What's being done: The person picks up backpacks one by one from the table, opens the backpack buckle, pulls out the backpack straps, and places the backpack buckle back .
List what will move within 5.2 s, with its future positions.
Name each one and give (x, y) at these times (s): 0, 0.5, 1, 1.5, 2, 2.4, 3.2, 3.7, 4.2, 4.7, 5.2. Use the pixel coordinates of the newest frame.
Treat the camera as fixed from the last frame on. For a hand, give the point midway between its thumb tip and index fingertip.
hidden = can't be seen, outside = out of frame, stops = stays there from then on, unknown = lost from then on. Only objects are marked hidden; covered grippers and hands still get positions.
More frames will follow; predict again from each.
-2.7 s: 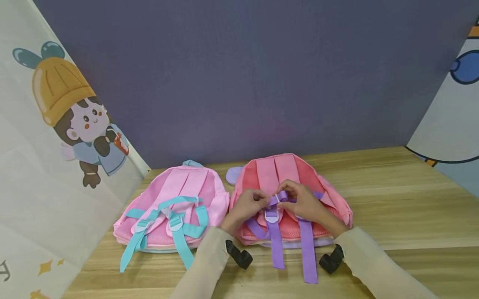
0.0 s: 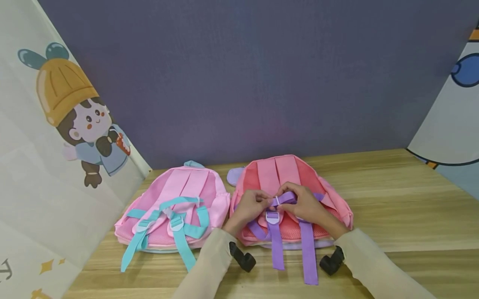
right hand: (280, 203) (279, 203) (280, 202) (279, 202) (279, 200) (280, 198) (283, 195) (289, 188) (302, 182) (313, 189) (283, 204)

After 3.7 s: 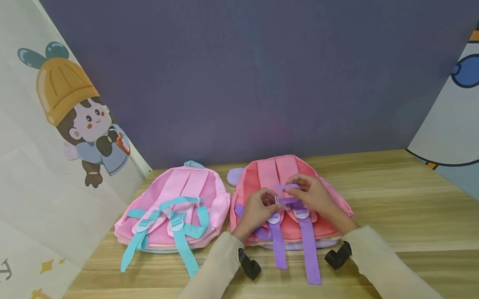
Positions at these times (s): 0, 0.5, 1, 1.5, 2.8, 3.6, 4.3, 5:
right hand: (289, 188) (302, 182) (314, 189) (283, 204) (288, 204) (295, 202) (302, 199) (305, 199)

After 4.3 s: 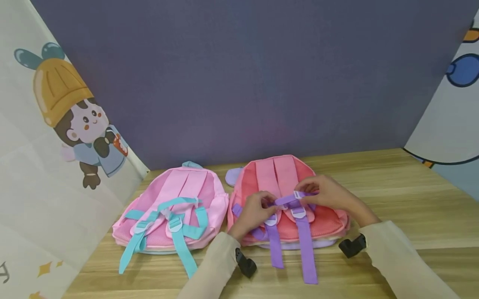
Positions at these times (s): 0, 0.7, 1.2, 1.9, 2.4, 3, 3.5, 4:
left hand: (281, 207) (278, 207) (278, 207) (279, 207) (281, 207) (282, 205) (268, 199) (243, 194)
right hand: (301, 198) (303, 199) (314, 192) (324, 196) (327, 199) stops

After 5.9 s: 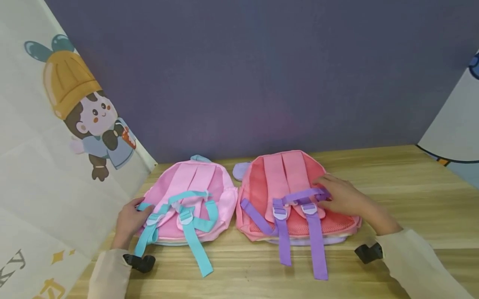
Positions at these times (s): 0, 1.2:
coral backpack with purple straps: (296, 199) (322, 198)
light pink backpack with teal straps: (188, 203) (213, 202)
left hand: (147, 204) (172, 204)
right hand: (317, 195) (342, 191)

